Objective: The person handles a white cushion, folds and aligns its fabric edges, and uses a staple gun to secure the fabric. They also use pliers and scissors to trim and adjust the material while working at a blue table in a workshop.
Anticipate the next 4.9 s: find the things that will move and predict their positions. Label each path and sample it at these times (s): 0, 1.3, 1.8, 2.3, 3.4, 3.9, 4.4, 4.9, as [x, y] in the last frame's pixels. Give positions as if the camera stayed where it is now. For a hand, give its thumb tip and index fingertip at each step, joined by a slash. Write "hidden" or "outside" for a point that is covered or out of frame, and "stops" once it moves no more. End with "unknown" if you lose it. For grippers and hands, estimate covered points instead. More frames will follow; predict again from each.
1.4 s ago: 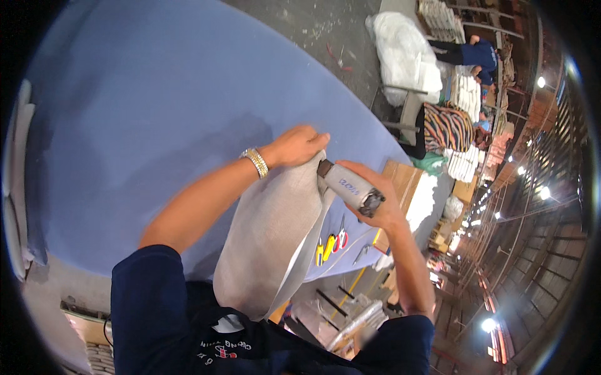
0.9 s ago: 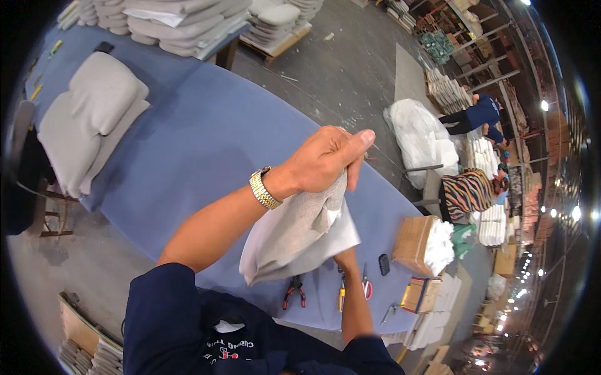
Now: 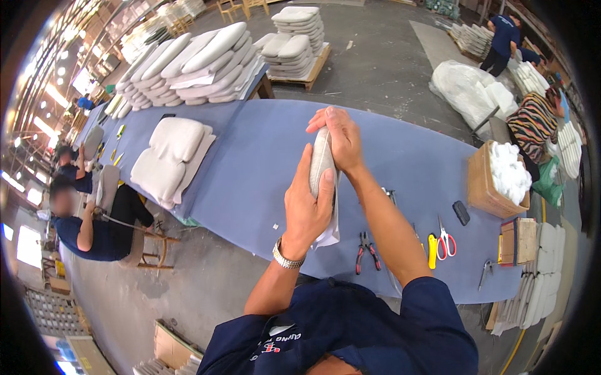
light grey fabric-covered cushion: [322, 173] [266, 254] [287, 227] [311, 194] [247, 220] [254, 216] [265, 203] [279, 184]
left hand: [329, 177]/[307, 150] [229, 280]/[205, 257] [237, 285]/[215, 265] [323, 199]/[292, 166] [205, 183]/[226, 180] [217, 174]/[235, 175] unknown
right hand: [330, 110]/[312, 130] [330, 206]/[319, 214] [367, 132]/[352, 144] [312, 158]/[308, 155] [260, 245]/[262, 202] [259, 236]/[264, 192] [280, 236]/[287, 195] [291, 214]/[304, 179]

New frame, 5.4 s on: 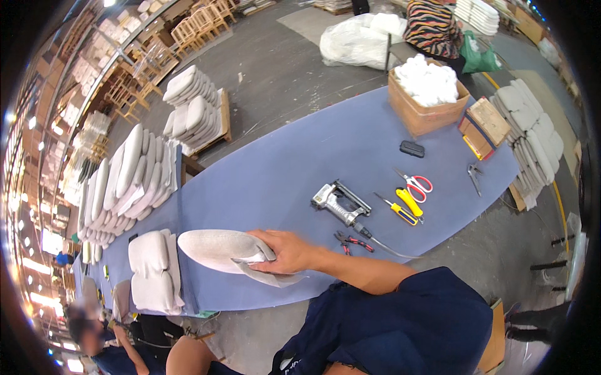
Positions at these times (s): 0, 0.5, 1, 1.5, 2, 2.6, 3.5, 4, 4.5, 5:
light grey fabric-covered cushion: [227, 252] [228, 254] [230, 244] [229, 257] [218, 244] [278, 235] [267, 208] [265, 207] [268, 201] [269, 202]
left hand: outside outside outside [202, 222]/[204, 211] [171, 175]/[186, 178] [268, 164]/[282, 166] [268, 187]/[272, 169] [269, 176]/[270, 170] [271, 175]/[272, 177] [270, 177]/[273, 181]
right hand: [253, 268]/[244, 238] [253, 272]/[242, 240] [258, 261]/[252, 234] [228, 262]/[230, 236] [221, 242]/[231, 242] [282, 215]/[290, 217] [274, 168]/[278, 178] [271, 169]/[279, 181] [267, 180]/[278, 187] [274, 195]/[282, 196]

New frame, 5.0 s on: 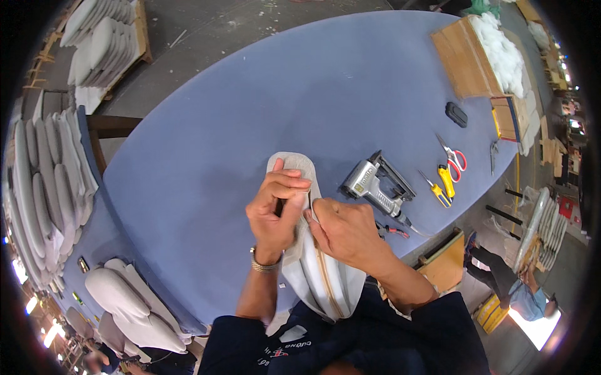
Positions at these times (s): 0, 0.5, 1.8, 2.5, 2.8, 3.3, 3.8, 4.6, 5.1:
light grey fabric-covered cushion: [310, 244] [310, 245] [304, 235] [296, 246] [286, 239] [285, 227] [288, 232] [271, 216] [270, 218]
silver pneumatic staple gun: [377, 184] [377, 184] [377, 184] [377, 184] [377, 184] [378, 180] [388, 211] [355, 220] [367, 203]
left hand: [296, 189]/[300, 191] [303, 133]/[310, 172] [306, 157]/[322, 157] [311, 188]/[313, 171] [300, 196]/[296, 162] [301, 198]/[284, 146] [300, 201]/[285, 146] [294, 203]/[277, 145] [291, 197]/[269, 136]
right hand: [307, 218]/[322, 219] [311, 192]/[326, 197] [307, 200]/[323, 207] [308, 232]/[314, 229] [296, 236]/[308, 234] [376, 202]/[383, 164] [365, 222]/[341, 172] [334, 233]/[303, 174] [336, 216]/[306, 163]

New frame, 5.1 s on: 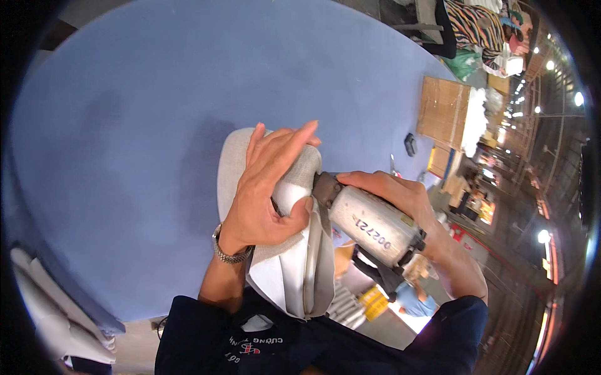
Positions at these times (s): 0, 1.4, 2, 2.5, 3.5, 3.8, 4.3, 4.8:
light grey fabric-covered cushion: [280, 230] outside [360, 360] outside [362, 327] [364, 297] [269, 362] [257, 363]
silver pneumatic staple gun: [370, 223] [350, 252] [348, 212] stops
left hand: [300, 203]/[312, 125] outside [340, 362]/[317, 373] outside [356, 326]/[331, 360] [334, 303]/[306, 333] outside [183, 349]/[156, 313]
right hand: [359, 237]/[344, 175] [334, 297]/[337, 265] [423, 324]/[448, 286] [360, 372]/outside [469, 296]/[396, 300] [480, 247]/[421, 253] [345, 335]/[301, 330] [341, 367]/[321, 359]

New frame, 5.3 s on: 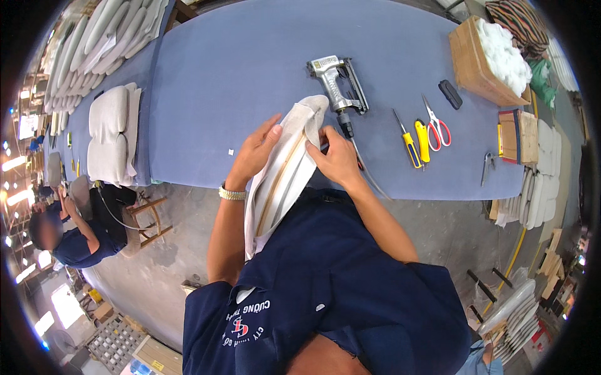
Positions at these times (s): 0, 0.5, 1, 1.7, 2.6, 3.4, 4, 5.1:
light grey fabric-covered cushion: [282, 173] [291, 168] [290, 169] [293, 166] [289, 167] [292, 165] [296, 164] [301, 164]
left hand: [282, 130]/[279, 117] [304, 124]/[308, 103] [306, 125]/[309, 106] [314, 130]/[311, 102] [325, 135]/[316, 101] [321, 137]/[317, 102] [309, 129]/[309, 108] [324, 145]/[331, 129]
right hand: [310, 144]/[318, 137] [321, 129]/[326, 133] [310, 138]/[313, 132] [323, 120]/[329, 120] [329, 122]/[330, 116] [327, 128]/[334, 123] [328, 141]/[333, 140] [385, 141]/[386, 137]

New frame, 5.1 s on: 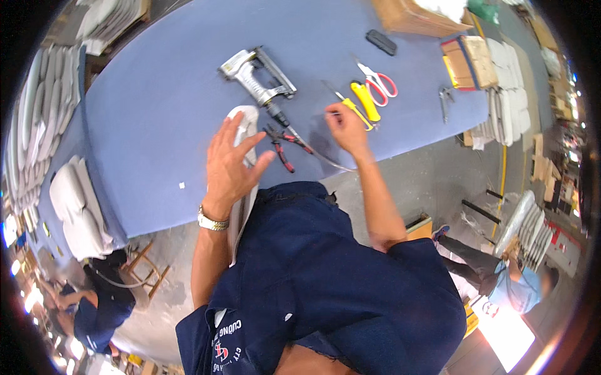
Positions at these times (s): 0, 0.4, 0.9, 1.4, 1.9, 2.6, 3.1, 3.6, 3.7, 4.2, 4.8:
light grey fabric-covered cushion: [242, 178] [234, 171] [228, 180] [226, 182] [226, 182] [225, 179] [229, 185] [228, 186] [212, 195] [133, 186] [133, 181]
red and black pliers: [285, 145] [276, 140] [299, 143] [281, 149] [282, 147] [297, 159] [306, 126] [309, 132] stops
left hand: [258, 149]/[258, 131] [250, 148]/[245, 146] [254, 145]/[250, 131] [250, 143]/[246, 138] [253, 143]/[248, 141] [249, 145]/[246, 143] [223, 109]/[228, 102] [246, 103]/[243, 120] [212, 105]/[212, 122] [55, 178]/[81, 177] [48, 182]/[85, 172]
right hand: [324, 116]/[325, 111] [280, 153]/[285, 143] [300, 149]/[302, 150] [283, 159]/[291, 156] [287, 157]/[304, 156] [303, 142]/[304, 161] [302, 133]/[313, 136] [242, 178]/[238, 144] [222, 204]/[209, 144] [166, 185]/[131, 145] [143, 160]/[127, 149]

